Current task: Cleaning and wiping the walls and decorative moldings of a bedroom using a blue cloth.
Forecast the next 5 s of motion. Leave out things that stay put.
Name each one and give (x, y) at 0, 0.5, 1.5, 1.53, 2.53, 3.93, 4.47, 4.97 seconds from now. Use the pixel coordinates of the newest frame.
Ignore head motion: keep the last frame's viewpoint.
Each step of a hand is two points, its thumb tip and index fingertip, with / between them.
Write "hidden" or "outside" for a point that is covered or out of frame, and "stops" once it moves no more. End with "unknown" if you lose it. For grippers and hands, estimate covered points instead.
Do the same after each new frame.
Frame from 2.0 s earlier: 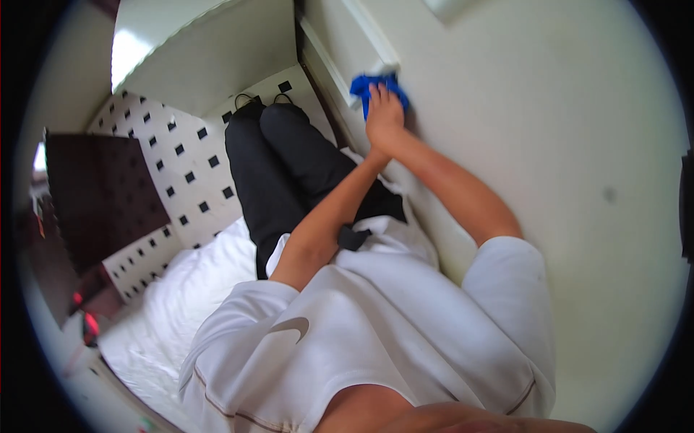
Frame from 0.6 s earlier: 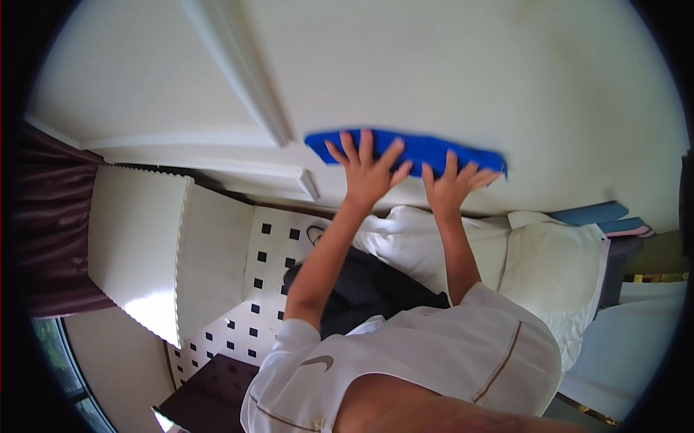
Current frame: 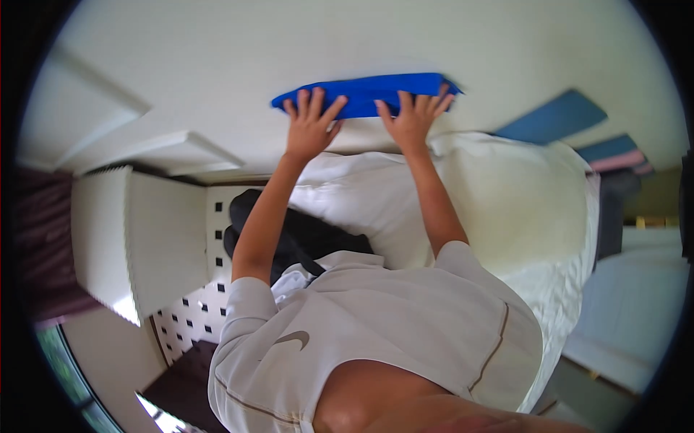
blue cleaning cloth: (367, 93) (487, 97) (534, 127) (538, 121) (592, 140) (532, 29) (479, 62) (425, 105)
left hand: (341, 122)/(340, 98) (463, 103)/(487, 93) (517, 152)/(536, 143) (522, 146)/(542, 136) (569, 149)/(587, 142) (481, 38)/(518, 23) (447, 68)/(449, 64) (394, 131)/(409, 106)
right hand: (378, 101)/(394, 86) (498, 108)/(519, 102) (547, 138)/(561, 138) (552, 133)/(568, 134) (584, 148)/(593, 154) (535, 27)/(577, 24) (473, 65)/(512, 59) (438, 104)/(469, 97)

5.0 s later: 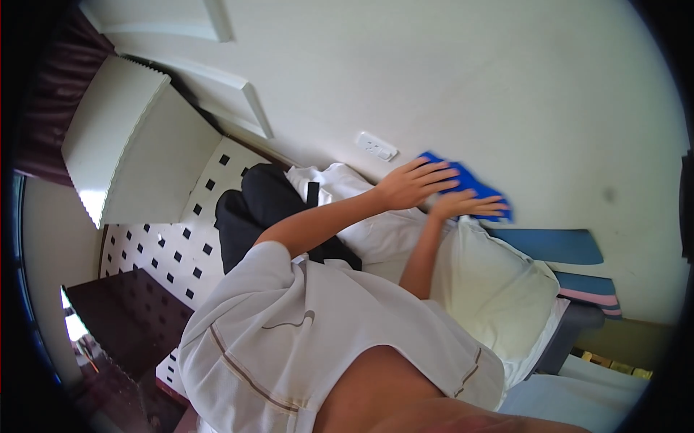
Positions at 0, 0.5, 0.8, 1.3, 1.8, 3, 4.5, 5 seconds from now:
blue cleaning cloth: (467, 184) (626, 72) (390, 109) (365, 160) (433, 173) outside outside (326, 116)
left hand: (430, 191)/(455, 179) (557, 12)/outside (365, 105)/(358, 84) (354, 174)/(342, 152) (409, 207)/(405, 168) outside outside (303, 126)/(303, 102)

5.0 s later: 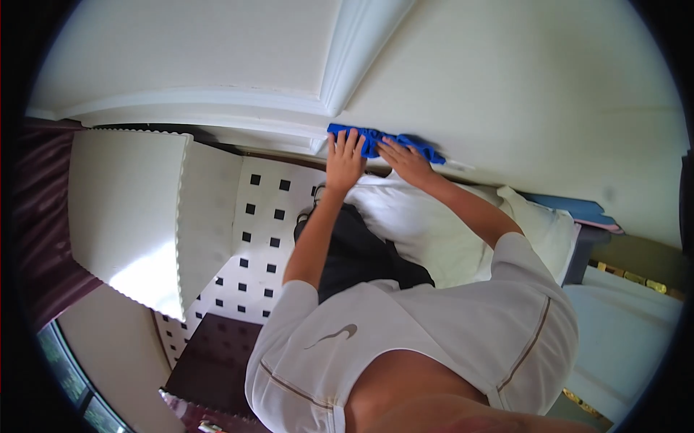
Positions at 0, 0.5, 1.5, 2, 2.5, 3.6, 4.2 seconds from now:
blue cleaning cloth: (384, 142) (427, 141) (425, 169) (416, 173) (360, 209) (171, 252) (307, 281)
left hand: (365, 155)/(363, 135) (431, 149)/(400, 132) (423, 185)/(422, 183) (409, 186)/(407, 183) (359, 204)/(360, 205) (155, 294)/(156, 253) (270, 345)/(319, 309)
right hand: (391, 160)/(378, 148) (426, 161)/(421, 146) (439, 180)/(443, 172) (438, 179)/(440, 168) (365, 234)/(373, 228) (246, 243)/(232, 199) (366, 318)/(442, 320)

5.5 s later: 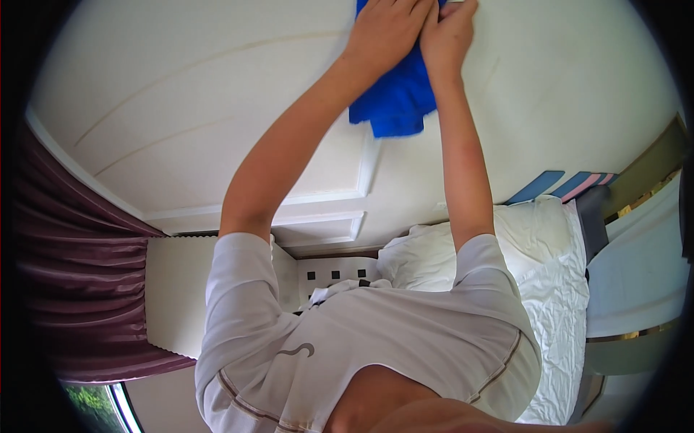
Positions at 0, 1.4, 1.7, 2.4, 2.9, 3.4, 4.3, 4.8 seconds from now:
blue cleaning cloth: (398, 87) (329, 198) (244, 205) (155, 223) (138, 212) (67, 135) (114, 79) outside
left hand: (429, 5)/outside (318, 207)/(333, 200) (250, 221)/(257, 207) (202, 277)/(195, 280) (140, 210)/(133, 212) (62, 144)/(52, 140) (116, 85)/(104, 68) outside
right hand: outside (329, 204)/(325, 200) (254, 207)/(252, 203) (157, 211)/(155, 215) (144, 201)/(145, 208) (66, 130)/(66, 147) (174, 35)/(135, 70) outside

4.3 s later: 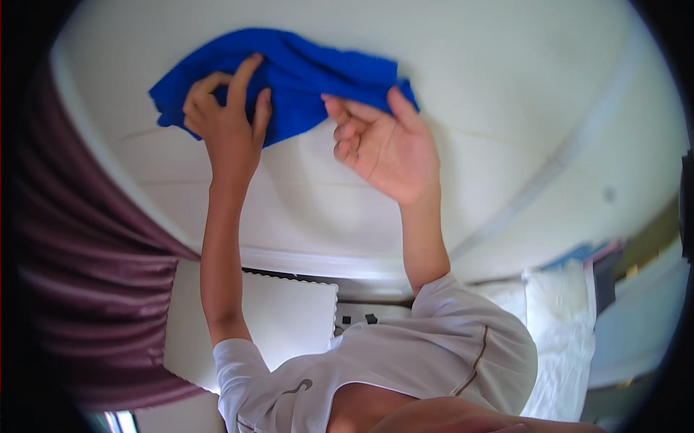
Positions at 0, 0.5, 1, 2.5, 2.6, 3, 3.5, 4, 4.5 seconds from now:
blue cleaning cloth: (282, 84) (524, 118) (410, 242) (191, 59) (190, 60) (218, 228) (185, 210) (198, 242) (220, 246)
left hand: (268, 91)/(260, 58) (520, 112)/(541, 77) (397, 258)/(411, 239) (157, 94)/(133, 76) (156, 105)/(133, 88) (238, 230)/(220, 217) (198, 220)/(185, 214) (211, 246)/(199, 248) (240, 234)/(224, 238)
right hand: (402, 85)/(338, 96) (575, 112)/(606, 113) (426, 251)/(438, 238) (179, 99)/(144, 84) (177, 111)/(144, 97) (229, 231)/(217, 233) (189, 207)/(176, 203) (205, 250)/(194, 250) (227, 253)/(216, 251)

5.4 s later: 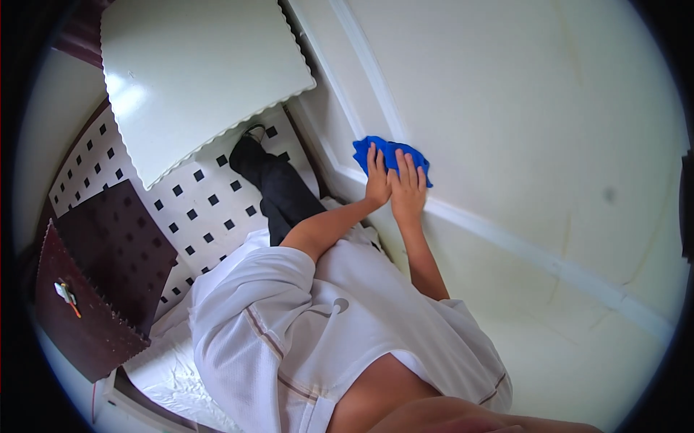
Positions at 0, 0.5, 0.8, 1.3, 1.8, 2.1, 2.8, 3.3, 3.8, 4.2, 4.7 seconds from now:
blue cleaning cloth: (391, 156) (398, 197) (387, 198) (360, 144) outside outside (359, 139) (386, 187) (394, 192) (398, 203) (352, 187)
left hand: (396, 168)/(384, 146) (388, 190)/(381, 186) (372, 189)/(363, 178) (356, 140)/(347, 124) outside outside (354, 144)/(346, 114) (380, 188)/(360, 164) (394, 201)/(380, 177) (394, 214)/(399, 199) (353, 193)/(351, 183)
right hand: (392, 176)/(391, 168) (394, 222)/(398, 204) (375, 222)/(396, 206) (360, 156)/(353, 149) (295, 3)/(286, 1) outside (371, 165)/(367, 160) (398, 204)/(390, 204) (413, 222)/(402, 224) (412, 230)/(406, 229) (360, 201)/(358, 195)

